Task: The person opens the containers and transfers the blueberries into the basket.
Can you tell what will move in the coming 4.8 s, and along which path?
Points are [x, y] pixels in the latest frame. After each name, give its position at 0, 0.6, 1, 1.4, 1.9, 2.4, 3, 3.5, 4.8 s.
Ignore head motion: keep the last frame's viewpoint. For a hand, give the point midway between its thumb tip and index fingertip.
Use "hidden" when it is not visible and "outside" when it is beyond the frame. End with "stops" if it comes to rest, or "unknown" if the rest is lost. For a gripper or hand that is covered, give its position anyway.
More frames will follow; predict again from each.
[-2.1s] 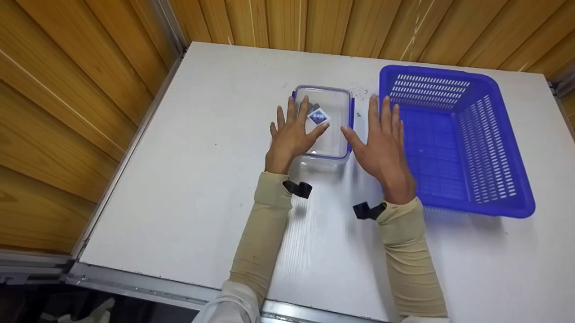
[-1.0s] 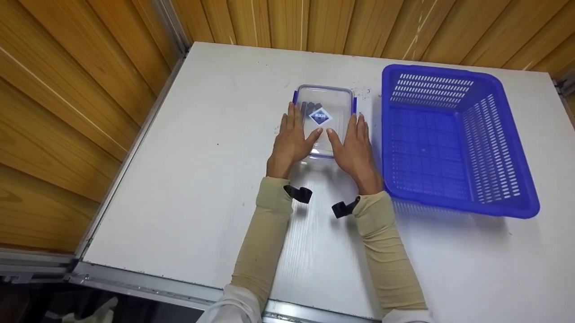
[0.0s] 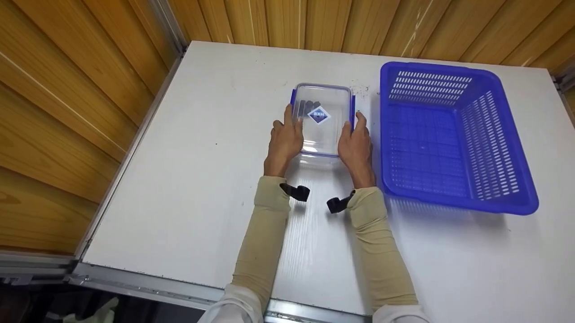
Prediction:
left hand: [300, 113] [294, 113] [292, 113] [292, 112] [292, 112] [292, 113] [291, 113] [290, 127] [295, 119]
right hand: [357, 120] [360, 123] [363, 129] stops

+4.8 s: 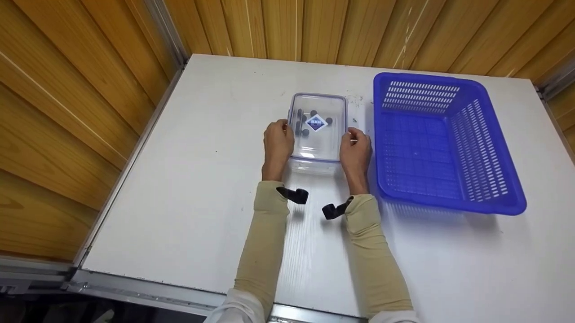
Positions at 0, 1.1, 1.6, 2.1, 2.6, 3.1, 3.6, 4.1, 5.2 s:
clear lid with blue rim and label: [317, 127] [316, 123] [306, 118] [291, 115] [269, 115] [255, 119] [243, 127] [238, 135] [241, 146]
left hand: [293, 126] [294, 123] [281, 118] [265, 117] [243, 118] [233, 123] [226, 128] [223, 136] [230, 149]
right hand: [353, 134] [351, 129] [339, 125] [323, 127] [297, 133] [280, 142] [266, 152] [260, 159] [260, 167]

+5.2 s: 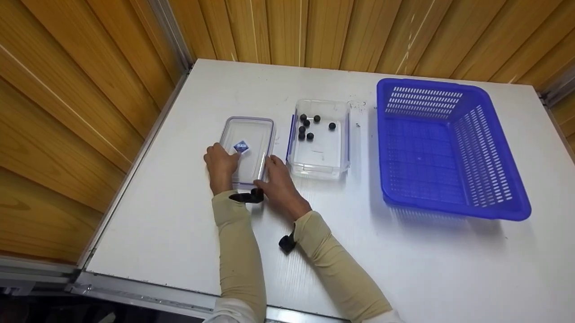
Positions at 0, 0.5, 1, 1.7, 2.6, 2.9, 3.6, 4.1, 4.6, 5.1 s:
dark blueberry: [310, 136] [310, 136] [310, 136] [310, 136] [310, 136] [310, 136] [308, 137] [309, 135] [309, 128] [312, 119]
left hand: [234, 153] [235, 154] [232, 149] [266, 133] [300, 143] stops
right hand: [264, 171] [266, 172] [268, 167] [292, 134] [315, 132] [315, 135] [314, 139] [314, 136] [314, 131] [318, 119]

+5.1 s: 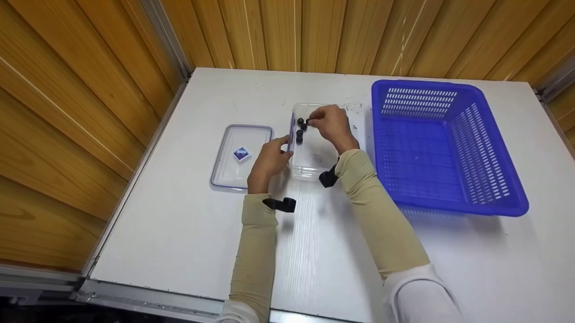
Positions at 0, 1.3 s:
dark blueberry: [308, 122] [377, 92]
right hand: [314, 123] [385, 93]

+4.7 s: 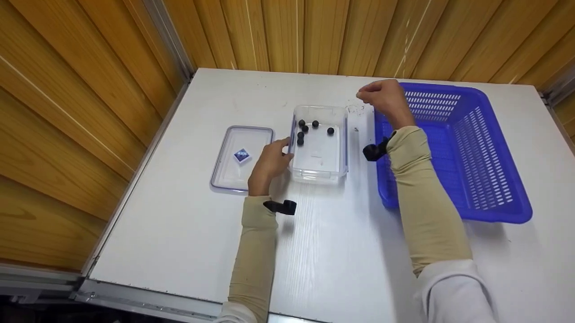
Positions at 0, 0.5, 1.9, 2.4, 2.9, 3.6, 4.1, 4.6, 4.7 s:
dark blueberry: [300, 142] [300, 142] [300, 142] [300, 142] [300, 142] [300, 143] [302, 142] [308, 133] [308, 131]
right hand: [363, 97] [329, 113] [309, 141] [308, 143] [309, 144] [306, 145] [309, 142] [315, 133] [316, 131]

